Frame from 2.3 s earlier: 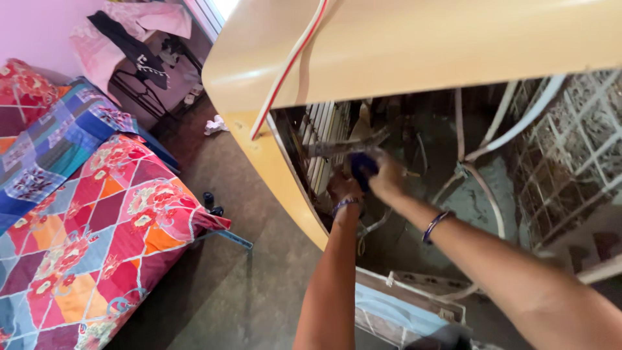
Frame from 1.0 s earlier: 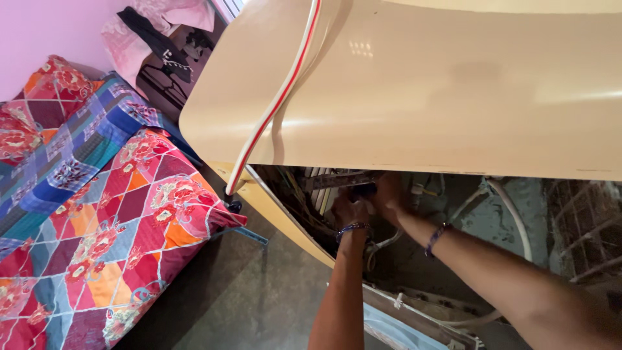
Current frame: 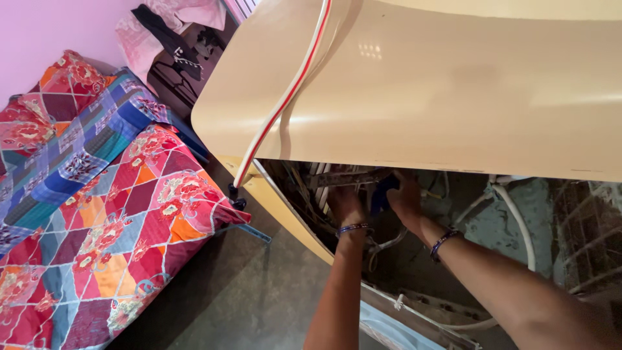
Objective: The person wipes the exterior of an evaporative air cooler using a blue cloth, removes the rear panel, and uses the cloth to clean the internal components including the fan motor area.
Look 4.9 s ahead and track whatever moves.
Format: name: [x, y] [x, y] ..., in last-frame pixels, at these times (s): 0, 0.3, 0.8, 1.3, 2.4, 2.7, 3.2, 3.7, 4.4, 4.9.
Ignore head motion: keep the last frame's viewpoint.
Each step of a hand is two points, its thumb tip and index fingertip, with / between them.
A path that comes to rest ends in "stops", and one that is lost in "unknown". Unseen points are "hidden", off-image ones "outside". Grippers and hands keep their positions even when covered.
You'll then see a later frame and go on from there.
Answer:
blue cloth: [383, 192] [368, 184] hidden hidden hidden hidden hidden [384, 174] [380, 174] [374, 180]
left hand: [348, 176]/[348, 170] [354, 182]/[354, 173] [356, 194]/[356, 186] [353, 196]/[354, 186] [355, 195]/[356, 186] [356, 193]/[354, 179] [355, 205]/[355, 190] [361, 156]/[357, 152] [365, 157]/[354, 143] [354, 158]/[349, 151]
right hand: [393, 190]/[391, 172] [379, 187]/[374, 164] [370, 181]/[376, 170] [374, 173]/[378, 165] [375, 174]/[380, 165] [375, 170]/[379, 162] [376, 183]/[378, 175] [389, 176]/[390, 161] [369, 169]/[371, 157] [367, 173]/[366, 147]

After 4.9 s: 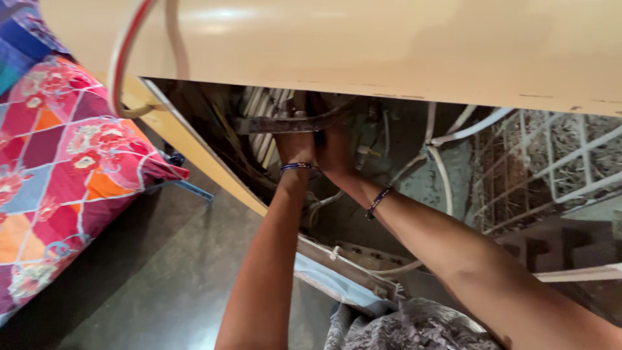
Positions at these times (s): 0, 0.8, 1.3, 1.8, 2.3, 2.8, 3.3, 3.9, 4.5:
blue cloth: [319, 134] [317, 129] [316, 126] [309, 133] [304, 136] [316, 149] [304, 161] [303, 168] [239, 154]
left hand: [301, 111]/[296, 104] [309, 115]/[303, 108] [297, 144]/[301, 138] [294, 143]/[295, 134] [291, 141]/[291, 130] [293, 149]/[294, 141] [297, 167]/[280, 143] [280, 180]/[282, 145] [212, 138]/[200, 107]
right hand: [312, 127]/[311, 97] [319, 107]/[324, 75] [320, 126]/[319, 104] [309, 135]/[306, 119] [304, 149]/[299, 126] [325, 149]/[318, 131] [316, 160]/[310, 144] [300, 167]/[300, 159] [274, 171]/[247, 132]

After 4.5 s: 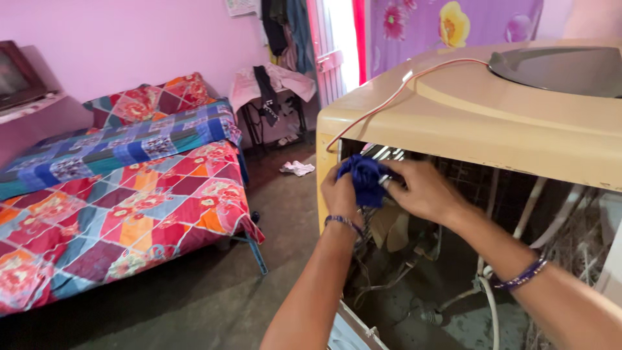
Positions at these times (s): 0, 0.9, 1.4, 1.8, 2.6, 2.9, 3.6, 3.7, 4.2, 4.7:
blue cloth: [365, 179] [390, 164] [379, 110] [415, 144] [387, 124] [399, 131] [421, 98] [427, 102] [437, 120] [424, 121]
left hand: [350, 171]/[352, 156] [380, 160]/[379, 145] [361, 87]/[364, 71] [402, 133]/[400, 107] [383, 96]/[390, 88] [402, 92]/[395, 75] [424, 116]/[421, 97] [429, 121]/[427, 97] [449, 135]/[443, 111] [438, 126]/[430, 125]
right hand: [388, 184]/[380, 164] [385, 139]/[374, 128] [394, 130]/[393, 115] [409, 100]/[408, 102] [398, 134]/[403, 99] [411, 92]/[418, 93] [424, 108]/[427, 101] [425, 107]/[427, 99] [452, 86]/[454, 87] [457, 89]/[448, 97]

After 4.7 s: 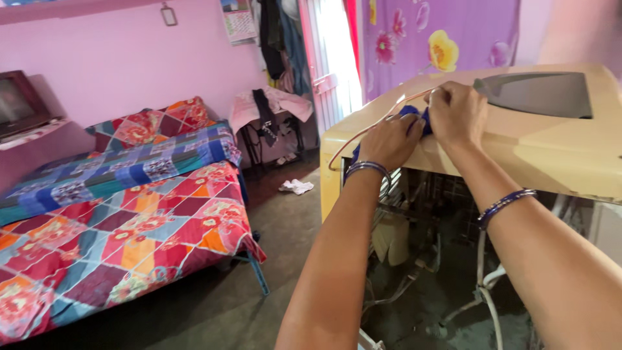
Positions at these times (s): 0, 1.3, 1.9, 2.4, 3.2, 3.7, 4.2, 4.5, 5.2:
blue cloth: [412, 121] [392, 198] [363, 186] [366, 186] [380, 175] [376, 175] [381, 189] [386, 198] [373, 186]
left hand: [424, 125]/[417, 125] [369, 199]/[371, 185] [338, 156]/[334, 144] [337, 155]/[333, 143] [344, 158]/[331, 141] [379, 195]/[366, 171] [388, 192]/[357, 162] [372, 170]/[352, 162] [344, 157]/[332, 147]
right hand: [440, 91]/[432, 99] [388, 194]/[403, 176] [364, 181]/[366, 167] [365, 178]/[363, 167] [372, 162]/[379, 153] [367, 163]/[368, 146] [373, 173]/[365, 162] [366, 161]/[370, 148] [387, 152]/[387, 151]

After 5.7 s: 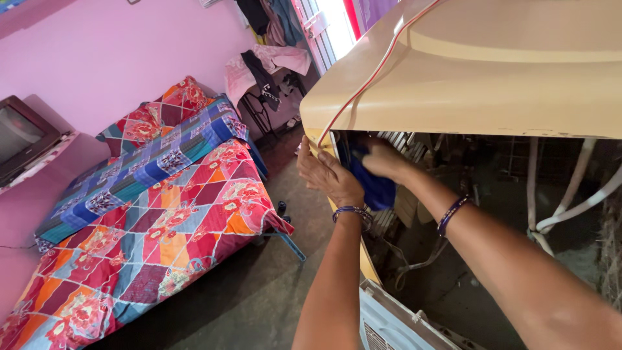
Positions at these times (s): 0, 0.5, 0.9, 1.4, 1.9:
blue cloth: [370, 177] [400, 166] [398, 212] [397, 279] [413, 317]
left hand: [321, 152]/[304, 138] [323, 159]/[303, 147] [405, 224]/[373, 194] [384, 275]/[393, 260] [398, 316]/[410, 301]
right hand: [363, 157]/[357, 138] [423, 152]/[426, 141] [399, 196]/[397, 185] [414, 282]/[417, 280] [429, 309]/[430, 306]

